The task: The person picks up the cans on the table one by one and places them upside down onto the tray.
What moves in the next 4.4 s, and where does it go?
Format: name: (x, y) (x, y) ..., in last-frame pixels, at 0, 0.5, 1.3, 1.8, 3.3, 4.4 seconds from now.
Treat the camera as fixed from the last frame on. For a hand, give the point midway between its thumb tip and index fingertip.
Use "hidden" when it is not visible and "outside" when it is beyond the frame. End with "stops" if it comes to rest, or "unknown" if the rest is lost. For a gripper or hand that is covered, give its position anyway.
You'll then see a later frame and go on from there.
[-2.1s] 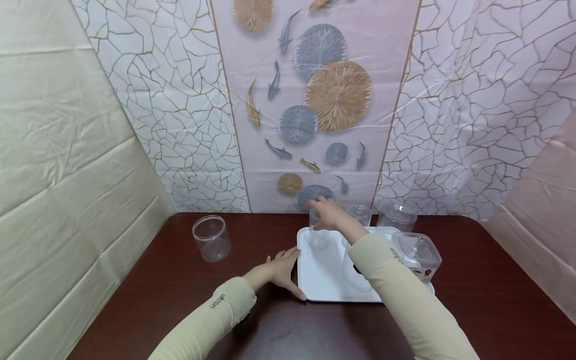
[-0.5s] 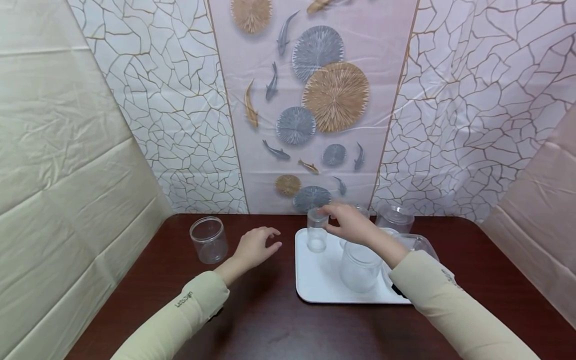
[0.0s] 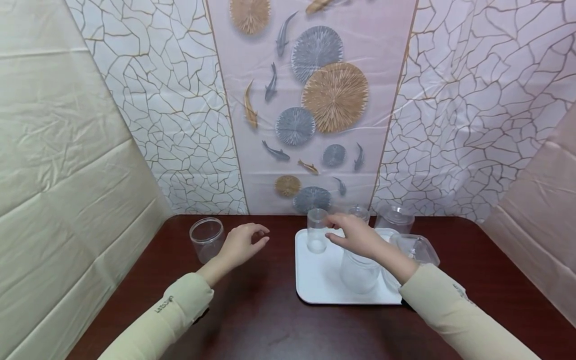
wide clear plastic can: (208, 240) (208, 240) (208, 240) (211, 243) (242, 237) (272, 229)
left hand: (274, 234) (259, 224) (235, 220) (233, 227) (259, 225) (278, 219)
right hand: (329, 230) (334, 241) (335, 254) unknown

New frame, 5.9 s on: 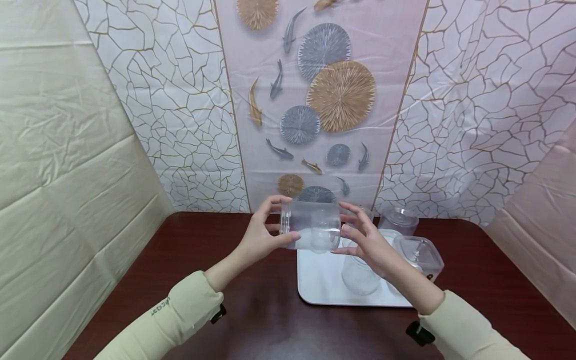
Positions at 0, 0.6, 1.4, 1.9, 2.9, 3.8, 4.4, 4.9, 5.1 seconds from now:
wide clear plastic can: (311, 225) (316, 230) (322, 234) (323, 236) (324, 252) (322, 260) stops
left hand: (300, 216) (306, 223) (309, 232) (307, 252) (307, 272) stops
right hand: (345, 212) (339, 214) (343, 216) (346, 219) (336, 239) (325, 250) (322, 250) (320, 253) (320, 255)

